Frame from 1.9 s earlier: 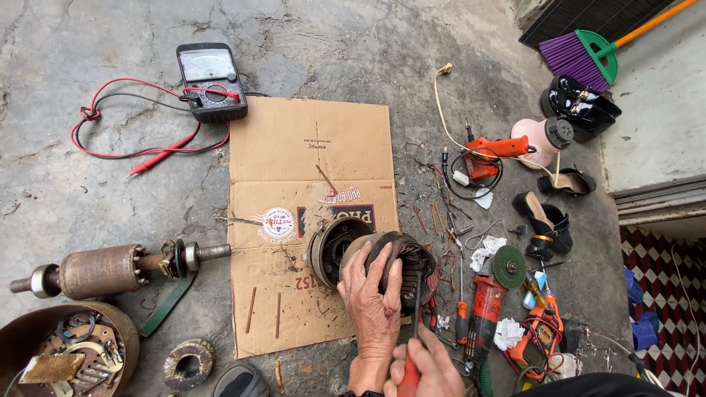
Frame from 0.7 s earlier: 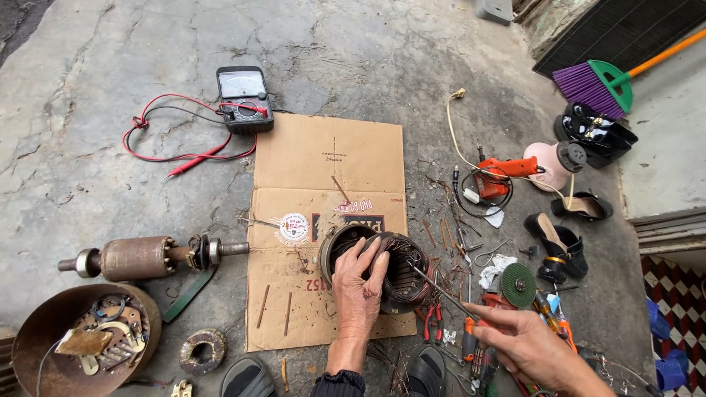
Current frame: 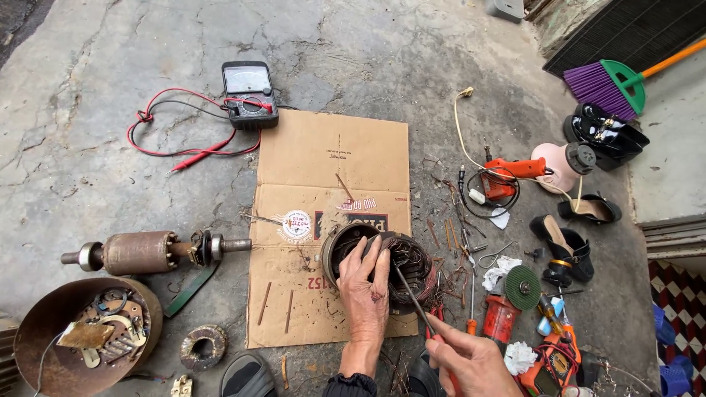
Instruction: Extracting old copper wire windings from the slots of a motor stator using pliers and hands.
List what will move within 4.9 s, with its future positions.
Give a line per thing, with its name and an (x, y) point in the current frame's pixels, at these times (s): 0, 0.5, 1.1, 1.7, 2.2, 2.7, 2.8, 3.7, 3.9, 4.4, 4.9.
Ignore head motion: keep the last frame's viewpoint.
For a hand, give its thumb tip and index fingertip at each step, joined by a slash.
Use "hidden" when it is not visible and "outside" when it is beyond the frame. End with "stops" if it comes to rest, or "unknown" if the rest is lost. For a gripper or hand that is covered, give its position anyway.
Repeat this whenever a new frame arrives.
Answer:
long screwdriver with red handle: (432, 333) (443, 348) (428, 345) (419, 345) (414, 347) (403, 337) (400, 334) (421, 338) (414, 334) (477, 324) (471, 321)
right hand: (433, 348)/(428, 324) (446, 366)/(447, 334) (432, 357)/(435, 330) (421, 350)/(428, 327) (418, 338)/(407, 338) (408, 325)/(399, 327) (409, 323)/(399, 323) (416, 335)/(410, 339) (415, 323)/(404, 327) (481, 326)/(471, 335) (470, 325)/(455, 326)

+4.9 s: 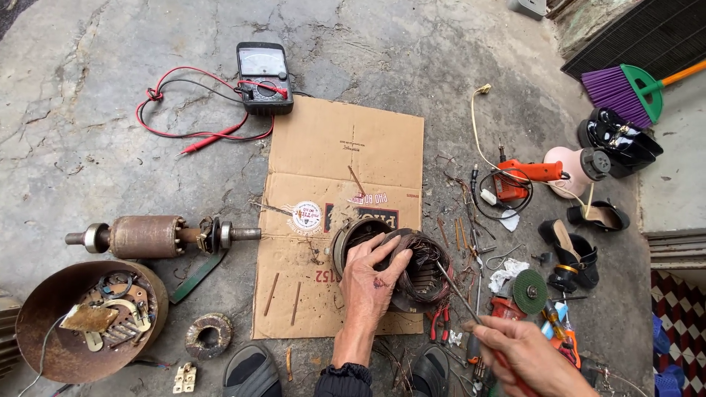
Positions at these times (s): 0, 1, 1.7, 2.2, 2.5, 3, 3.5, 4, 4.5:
motor stator with copper windings: (418, 269) (415, 272) (420, 276) (430, 294) (425, 286) (410, 269) (408, 264) (403, 268) (404, 263)
long screwdriver with red handle: (483, 329) (445, 327) (490, 340) (459, 310) (457, 301) (452, 272) (449, 269) (451, 271) (450, 263)
left hand: (410, 256)/(399, 241) (407, 254)/(394, 239) (407, 262)/(396, 239) (438, 297)/(450, 283) (439, 281)/(444, 276) (413, 261)/(426, 252) (410, 244)/(405, 244) (408, 248)/(406, 249) (416, 251)/(414, 247)
right hand: (482, 333)/(465, 332) (441, 333)/(431, 340) (482, 332)/(469, 320) (448, 303)/(459, 295) (445, 295)/(445, 289) (442, 259)/(437, 261) (440, 253)/(433, 255) (437, 249)/(434, 255) (434, 248)/(432, 253)

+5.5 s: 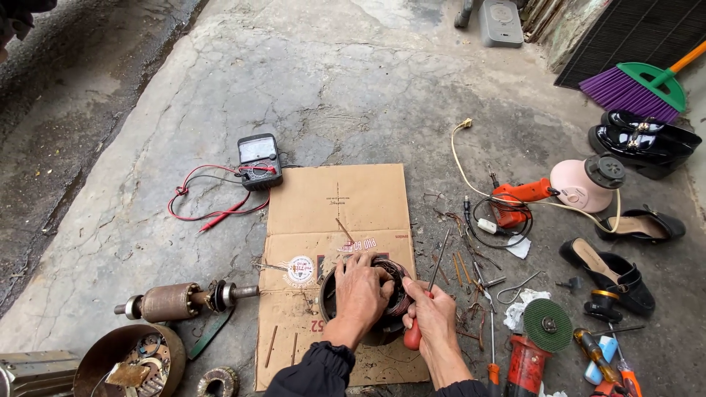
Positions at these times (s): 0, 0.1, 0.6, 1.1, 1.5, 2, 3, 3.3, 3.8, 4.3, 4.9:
motor stator with copper windings: (383, 298) (381, 297) (383, 292) (376, 292) (377, 295) (368, 294) (373, 287) stops
long screwdriver with red handle: (427, 296) (428, 295) (439, 293) (422, 282) (418, 285) (419, 292) hidden hidden (450, 333) stops
small square rotary switch with black knob: hidden hidden hidden hidden hidden hidden outside outside hidden hidden (404, 344)
left hand: (386, 287)/(387, 283) (383, 292)/(389, 281) (363, 313)/(367, 281) (334, 324)/(335, 317) (343, 310)/(345, 323) (336, 299)/(324, 309) outside/(173, 394) outside outside (197, 324)/(186, 310) (372, 341)/(394, 318)
right hand: (408, 281)/(412, 285) (409, 282)/(413, 286) (423, 275)/(426, 281) (403, 281)/(417, 280) (399, 291)/(412, 282) (392, 298)/(404, 295) (412, 279)/(413, 289) (452, 284)/(444, 285) (447, 341)/(460, 305) (434, 389)/(430, 366) outside/(467, 350)

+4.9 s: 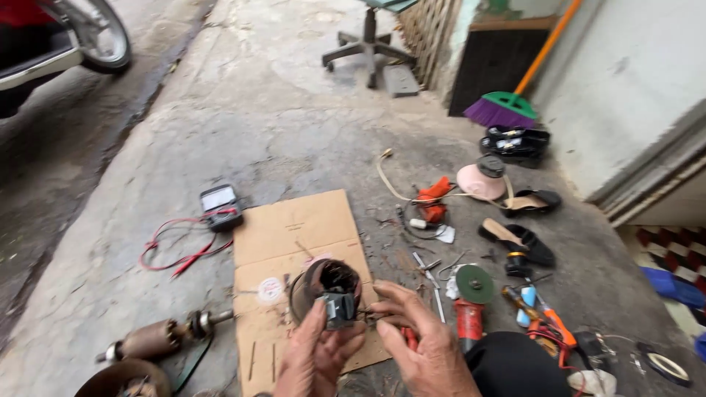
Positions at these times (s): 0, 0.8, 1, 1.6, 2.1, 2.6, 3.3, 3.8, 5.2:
small square rotary switch with black knob: (339, 310) (337, 351) (340, 356) (344, 360) (362, 347) stops
left hand: (315, 314)/(334, 300) (323, 340)/(349, 350) (325, 339)/(350, 362) (329, 344)/(360, 352) (357, 352)/(362, 325) (343, 341)/(366, 343) (340, 347)/(363, 335) stops
right hand: (380, 335)/(375, 294) (355, 377)/(348, 344) (357, 378)/(351, 353) (357, 382)/(357, 363) (382, 355)/(389, 355) (372, 371)/(374, 360) (369, 367)/(373, 356) stops

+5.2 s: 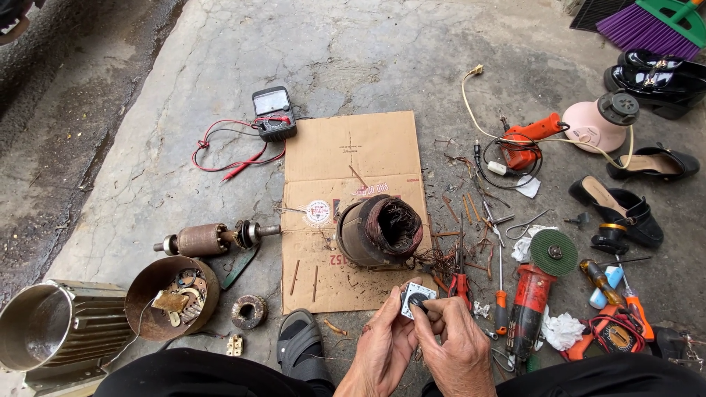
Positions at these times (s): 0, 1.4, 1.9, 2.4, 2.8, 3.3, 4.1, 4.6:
motor stator with copper windings: (383, 230) (383, 230) (383, 230) (383, 230) (383, 230) (375, 224) (368, 227) (363, 215)
small square rotary switch with black knob: (418, 301) outside hidden hidden hidden hidden hidden hidden
left hand: (394, 291)/(420, 285) outside/(237, 388) unknown
right hand: (419, 319)/(427, 309) (466, 295)/(470, 287) (432, 309)/(431, 308) (429, 290)/(428, 279) (437, 229)/(441, 221) (453, 269)/(464, 266) (389, 226)/(389, 226) (376, 214)/(391, 219)

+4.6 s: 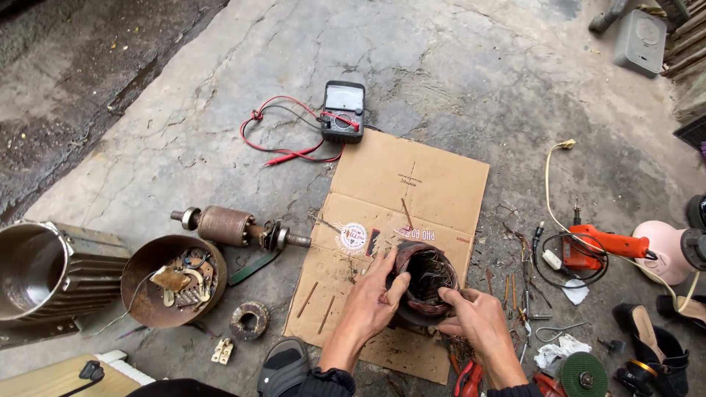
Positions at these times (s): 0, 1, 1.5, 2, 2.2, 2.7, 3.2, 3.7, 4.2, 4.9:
motor stator with copper windings: (426, 283) (416, 286) (413, 288) (416, 286) (415, 283) (410, 285) (408, 286) (415, 285) stops
left hand: (405, 277)/(396, 251) (400, 281)/(391, 249) (397, 280)/(388, 250) (401, 275)/(392, 249) (399, 270)/(391, 248) (389, 260)/(383, 240) (388, 262)/(381, 243) (393, 269)/(390, 245) (394, 273)/(390, 248) (397, 273)/(390, 247)
right hand: (445, 293)/(454, 296) (437, 303)/(432, 284) (426, 273)/(429, 270) (434, 270)/(438, 267) (435, 261)/(439, 257) (424, 251)/(423, 246) (420, 248)/(422, 245) (451, 252)/(448, 246) (433, 293)/(430, 272) (472, 303)/(458, 294)

